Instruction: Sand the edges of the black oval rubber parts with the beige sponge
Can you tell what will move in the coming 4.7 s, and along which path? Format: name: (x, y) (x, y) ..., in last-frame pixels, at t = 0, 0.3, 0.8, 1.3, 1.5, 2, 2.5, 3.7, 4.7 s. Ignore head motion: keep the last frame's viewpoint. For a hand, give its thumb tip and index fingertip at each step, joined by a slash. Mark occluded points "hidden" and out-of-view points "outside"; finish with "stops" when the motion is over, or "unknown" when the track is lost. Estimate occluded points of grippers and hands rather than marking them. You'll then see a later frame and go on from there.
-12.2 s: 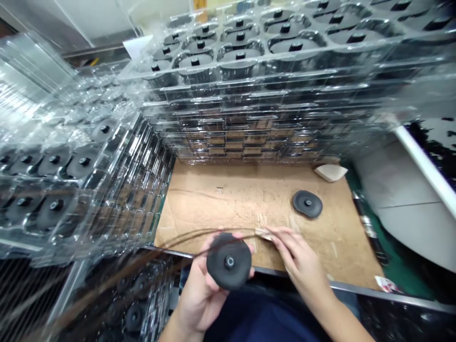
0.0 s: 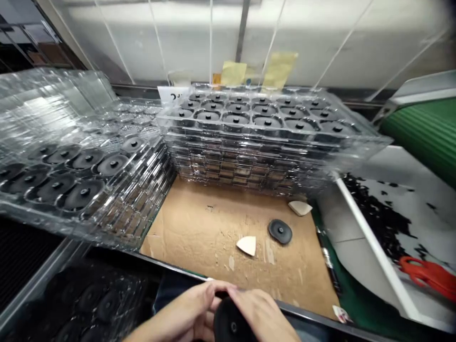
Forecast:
stack of black oval rubber parts: (232, 323) (226, 298) (206, 231) (222, 231) (223, 231) (212, 243) stops
beige triangular sanding sponge: (247, 245) (247, 245) (247, 245) (247, 245) (247, 245) (247, 245) (239, 248) (225, 242) (216, 238)
left hand: (215, 288)/(232, 291) (214, 277)/(235, 289) (197, 235)/(200, 227) (205, 239)/(212, 233) (205, 240)/(212, 235) (205, 245)/(208, 234) (206, 241)/(202, 232) (210, 244)/(206, 232) (210, 244)/(207, 230)
right hand: (241, 336)/(233, 288) (234, 319)/(221, 270) (251, 249)/(248, 225) (224, 244)/(229, 217) (226, 242)/(228, 218) (238, 252)/(239, 232) (238, 245)/(233, 241) (227, 243)/(220, 242) (223, 238)/(214, 236)

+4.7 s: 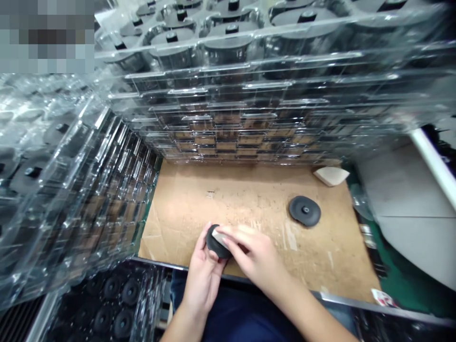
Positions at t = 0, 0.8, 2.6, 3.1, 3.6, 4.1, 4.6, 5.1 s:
stack of black oval rubber parts: (217, 242) (225, 243) outside outside outside (233, 290) (242, 320) outside
beige triangular sanding sponge: (222, 237) (294, 280) hidden hidden hidden hidden hidden hidden
left hand: (215, 246)/(210, 224) (218, 250)/(218, 224) outside/(278, 283) unknown
right hand: (230, 238)/(219, 234) (276, 258)/(263, 244) (347, 333)/(312, 302) (289, 333)/(248, 326) outside (278, 273)/(264, 250) outside (296, 270)/(266, 251)

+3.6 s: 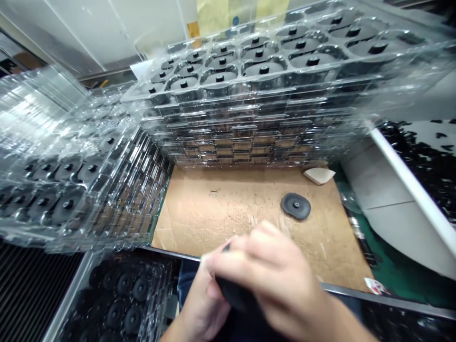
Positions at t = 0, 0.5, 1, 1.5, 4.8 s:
stack of black oval rubber parts: (235, 285) (225, 248) (228, 257) (233, 271) (231, 263)
beige triangular sanding sponge: (257, 241) (262, 233) (220, 278) (253, 223) (263, 255)
left hand: (227, 276)/(237, 243) (215, 259)/(217, 225) (221, 273)/(226, 234) (213, 282)/(232, 239) (227, 271)/(232, 234)
right hand: (249, 265)/(218, 262) (260, 239)/(250, 225) (243, 279)/(220, 269) (266, 227)/(246, 217) (267, 248)/(255, 241)

